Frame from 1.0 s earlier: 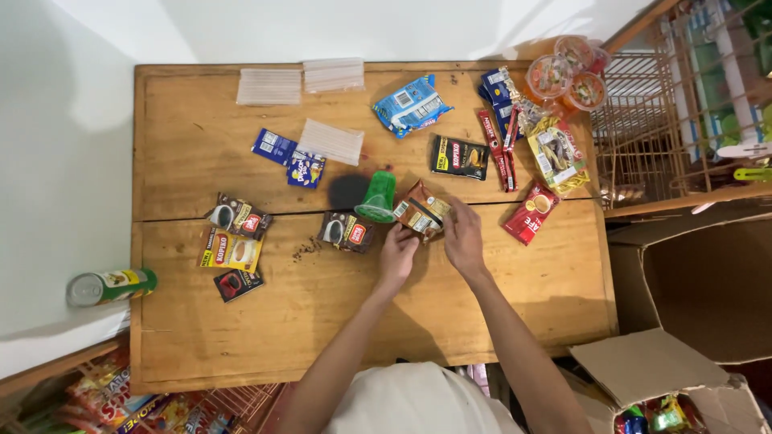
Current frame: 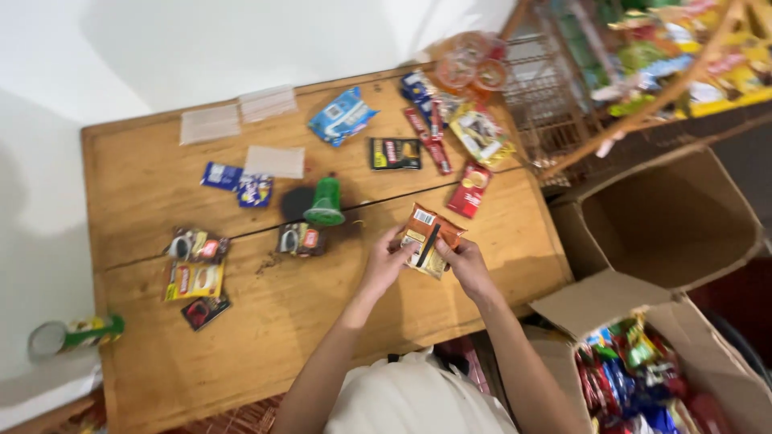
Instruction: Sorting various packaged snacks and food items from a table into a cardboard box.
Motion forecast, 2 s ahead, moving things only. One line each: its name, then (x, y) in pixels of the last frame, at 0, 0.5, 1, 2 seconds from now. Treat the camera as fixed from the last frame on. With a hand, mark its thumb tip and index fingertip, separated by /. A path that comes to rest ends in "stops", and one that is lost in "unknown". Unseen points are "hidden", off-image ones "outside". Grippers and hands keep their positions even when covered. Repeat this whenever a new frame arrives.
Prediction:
red and cream Coffee-mate sachet: (428, 240) (513, 277) (636, 365) (742, 428)
left hand: (414, 243)/(410, 224) (500, 246)/(508, 253) (642, 339)/(632, 342) (700, 384)/(707, 373)
right hand: (438, 241)/(432, 242) (553, 314)/(540, 287) (668, 366)/(649, 351) outside

